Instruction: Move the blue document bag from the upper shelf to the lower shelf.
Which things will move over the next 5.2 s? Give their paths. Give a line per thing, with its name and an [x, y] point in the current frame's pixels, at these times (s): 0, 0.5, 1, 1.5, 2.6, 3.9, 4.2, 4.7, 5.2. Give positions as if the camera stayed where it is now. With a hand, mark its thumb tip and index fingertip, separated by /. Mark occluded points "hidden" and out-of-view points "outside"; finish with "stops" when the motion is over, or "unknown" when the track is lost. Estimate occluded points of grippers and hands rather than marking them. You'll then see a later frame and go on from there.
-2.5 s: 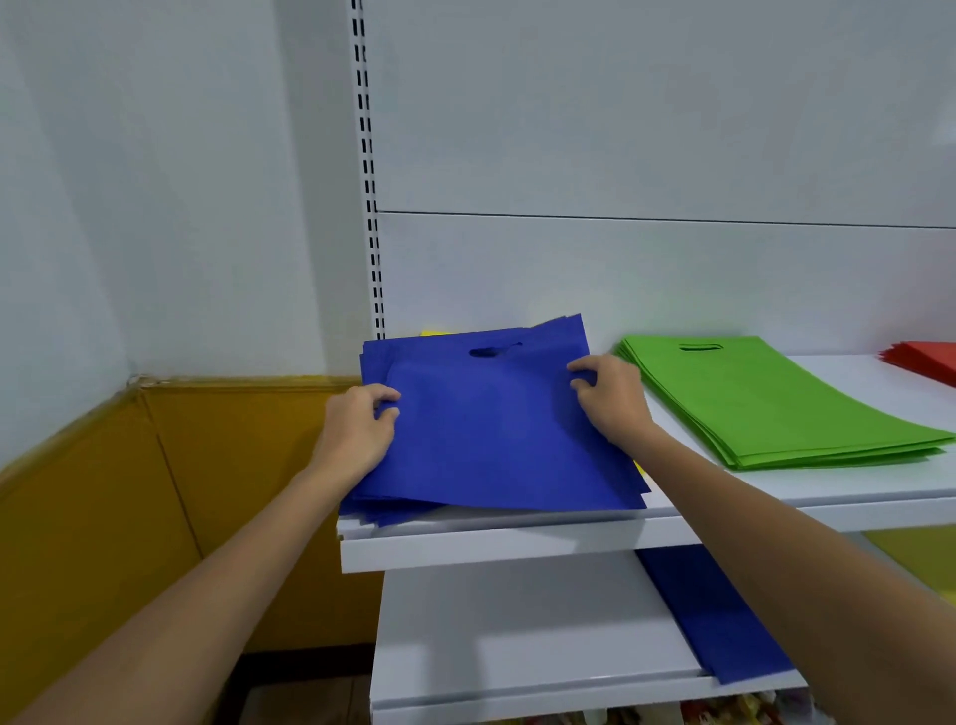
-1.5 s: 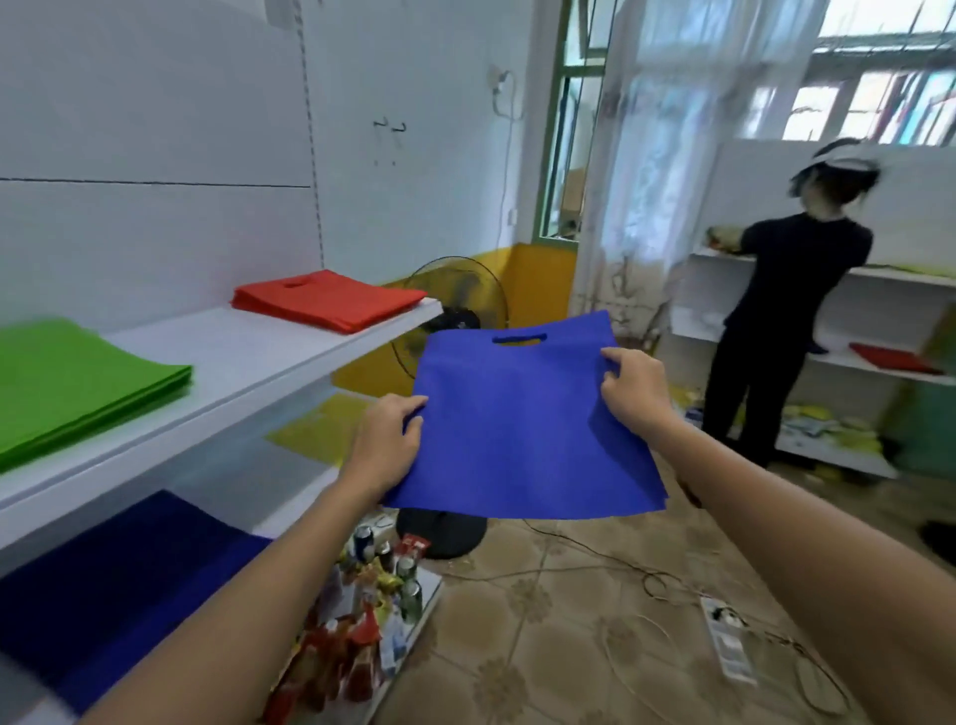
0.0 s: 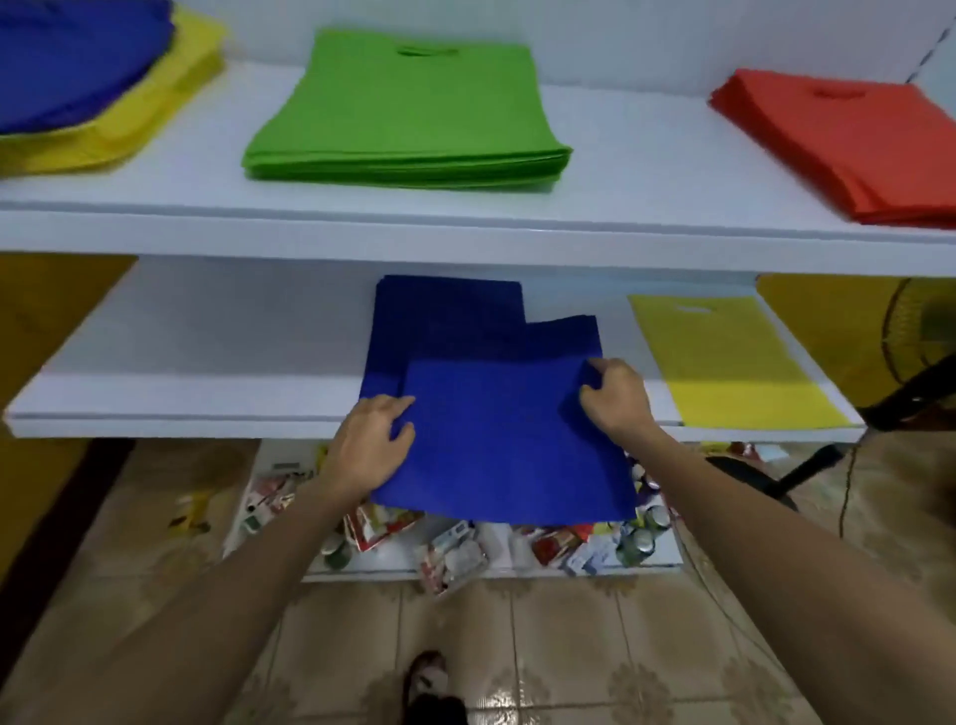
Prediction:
blue document bags with cut-out handles: [505, 426] [452, 359] [449, 356] [436, 378] stops
blue document bags with cut-out handles: [63, 54] [63, 54] [63, 54] [63, 54] [63, 54] [63, 54] outside outside outside
left hand: [407, 418]/[408, 389] [375, 372]/[372, 346] [375, 351]/[368, 327] [183, 405]/[178, 370] unknown
right hand: [588, 387]/[593, 356] [513, 329]/[516, 301] [515, 338]/[518, 324] [395, 325]/[389, 300] outside [65, 53]/[93, 80] [82, 63]/[143, 79] [81, 61]/[115, 59] [77, 58]/[97, 51]

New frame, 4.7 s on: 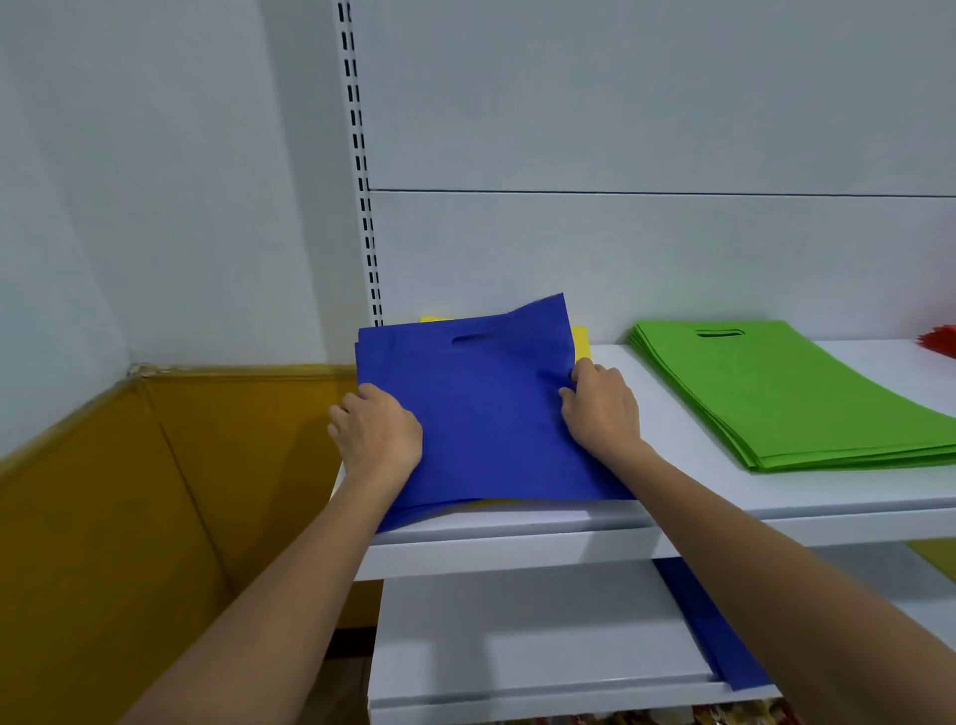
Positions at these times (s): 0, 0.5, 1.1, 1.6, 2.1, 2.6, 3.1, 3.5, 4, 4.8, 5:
blue document bags with cut-out handles: [481, 410] [480, 411] [481, 412] [469, 400] [468, 430] [488, 437] [777, 454] outside hidden outside outside
left hand: [392, 406]/[368, 396] [394, 401]/[375, 370] [390, 410]/[368, 360] [382, 394]/[353, 390] [349, 414]/[338, 420] [352, 406]/[349, 390] [639, 376]/[645, 368] outside outside outside [954, 675]/[905, 628]
right hand: [569, 382]/[579, 376] [575, 383]/[578, 374] [578, 383]/[581, 374] [564, 380]/[573, 378] [542, 385]/[558, 346] [578, 381]/[576, 396] outside outside unknown

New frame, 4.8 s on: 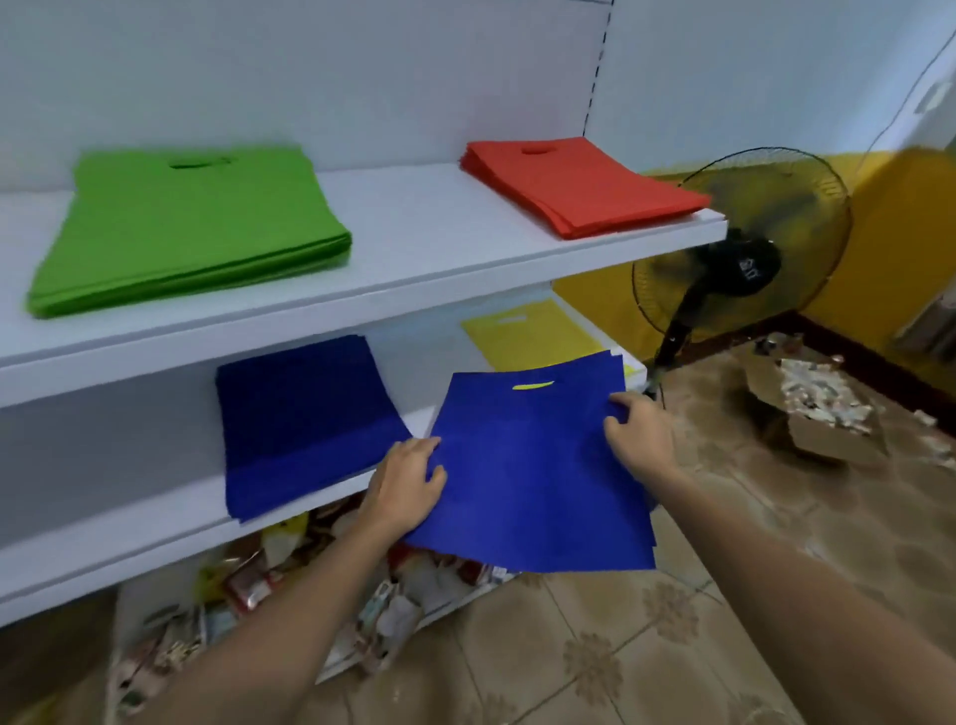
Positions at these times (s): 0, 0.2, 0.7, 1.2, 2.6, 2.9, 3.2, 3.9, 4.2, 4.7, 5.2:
blue document bags with cut-out handles: [532, 471] [460, 445] [324, 427] [301, 420] [277, 455] stops
left hand: [439, 458]/[435, 427] [367, 457]/[355, 430] [241, 469]/[221, 449] [239, 460]/[215, 440] outside unknown
right hand: [613, 416]/[614, 392] [525, 391]/[518, 367] [382, 370]/[368, 360] [354, 393]/[358, 380] outside outside unknown

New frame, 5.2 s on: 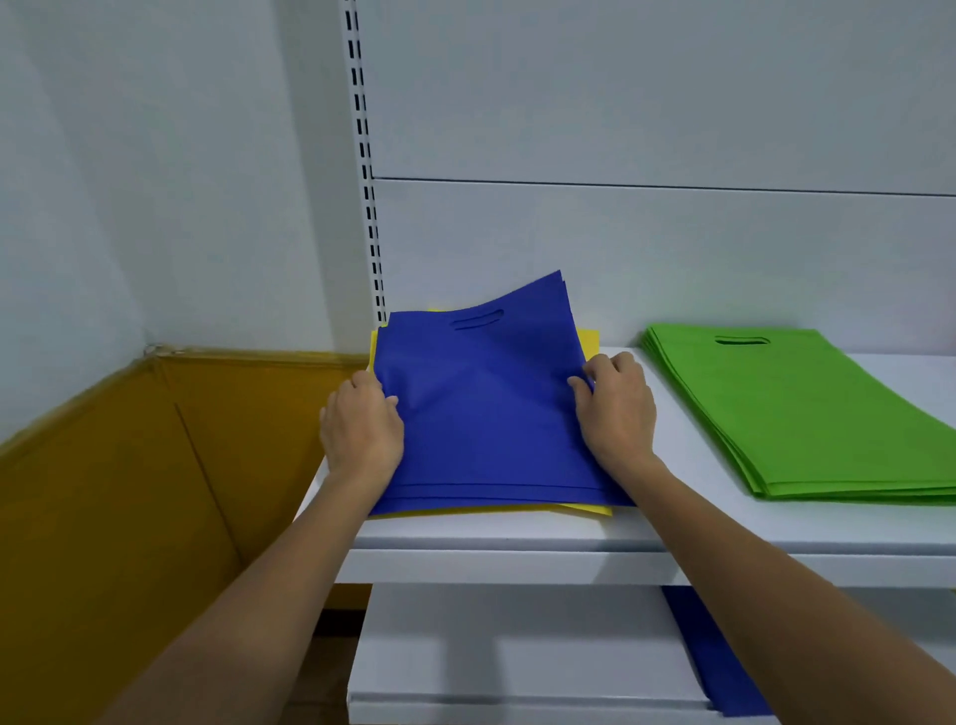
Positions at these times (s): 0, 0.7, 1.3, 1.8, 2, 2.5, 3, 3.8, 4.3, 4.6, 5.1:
blue document bags with cut-out handles: [484, 395] [485, 384] [487, 378] [490, 402] [488, 405] [551, 410] outside hidden outside outside [905, 654]
left hand: [387, 388]/[371, 384] [376, 385]/[367, 383] [375, 386]/[361, 386] [378, 389]/[363, 392] [377, 388]/[365, 382] [408, 356]/[425, 340] [900, 478]/[934, 451] outside outside [897, 721]/[863, 681] [741, 646]/[711, 610]
right hand: [579, 373]/[592, 370] [594, 368]/[595, 351] [579, 385]/[593, 382] [580, 369]/[602, 369] [580, 383]/[575, 336] [662, 350]/[654, 326] outside unknown

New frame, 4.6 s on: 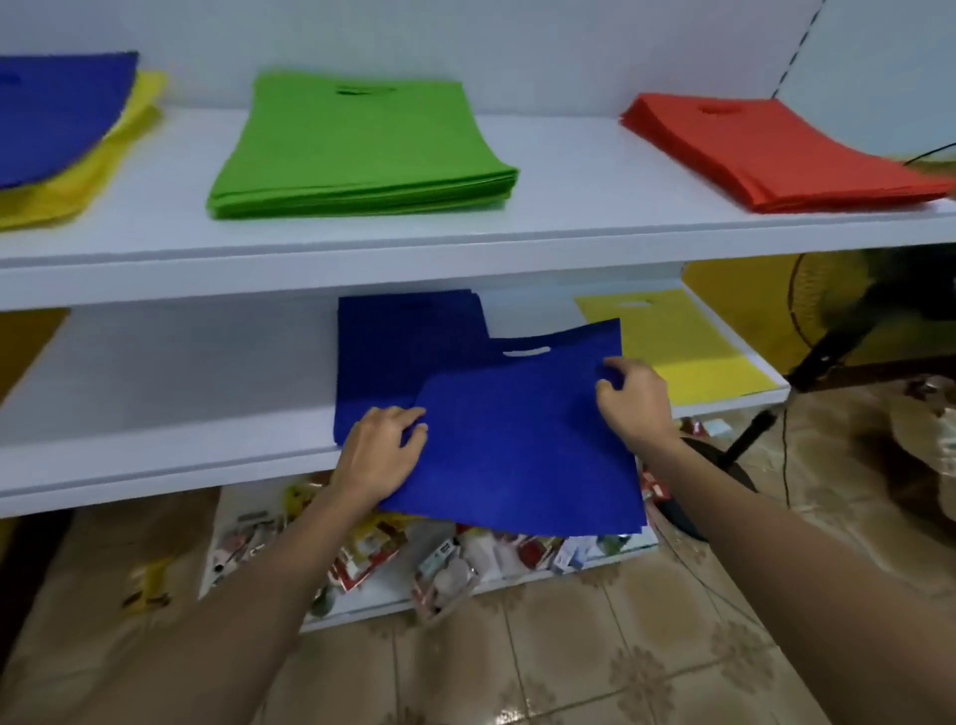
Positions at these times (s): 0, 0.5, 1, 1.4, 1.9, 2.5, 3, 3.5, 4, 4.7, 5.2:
blue document bags with cut-out handles: [523, 439] [430, 371] [422, 364] [276, 381] stops
blue document bag with cut-out handle: [54, 114] [54, 114] [54, 114] [54, 114] [54, 114] [54, 114] [54, 114] [54, 114] [54, 114] outside outside
left hand: [421, 421]/[421, 400] [355, 398]/[344, 376] [365, 393]/[345, 372] [326, 407]/[306, 393] outside unknown
right hand: [604, 379]/[608, 356] [491, 350]/[493, 316] [478, 354]/[481, 329] [471, 333]/[470, 323] [67, 419]/[18, 367] unknown

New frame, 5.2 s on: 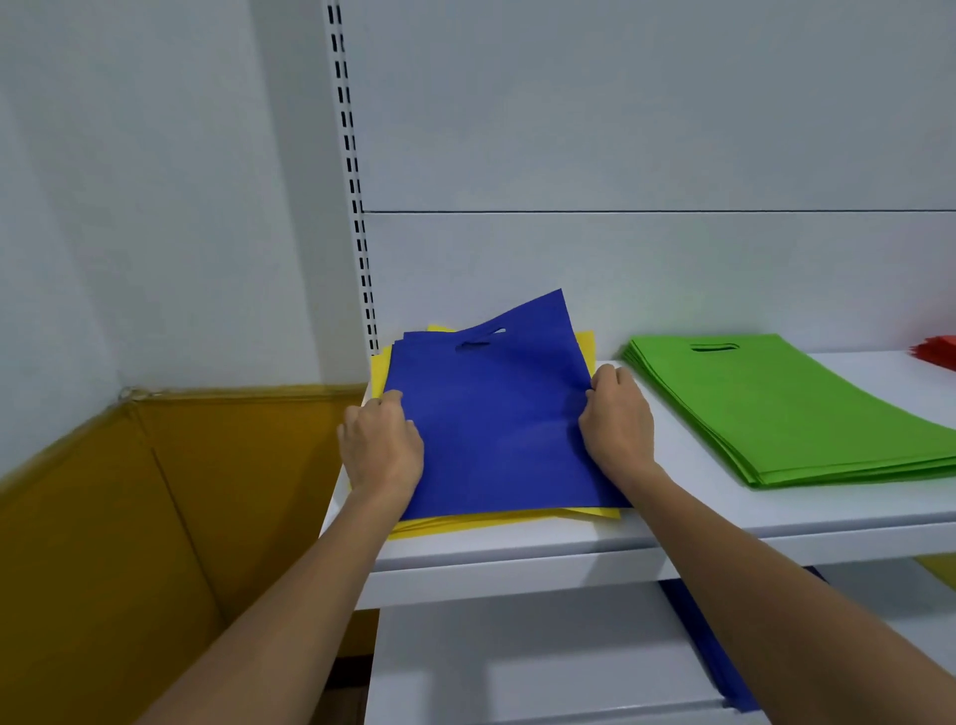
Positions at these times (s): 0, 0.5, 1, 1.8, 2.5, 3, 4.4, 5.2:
blue document bag with cut-out handle: [493, 419] [494, 407] [510, 392] outside outside outside [861, 580] hidden
left hand: [404, 410]/[388, 382] [398, 402]/[378, 375] [401, 362]/[395, 352] outside outside [909, 678]/[842, 625] outside outside
right hand: [605, 396]/[600, 391] [602, 384]/[598, 384] [623, 355]/[608, 319] outside outside outside [608, 718]/[554, 669] [374, 518]/[327, 441]

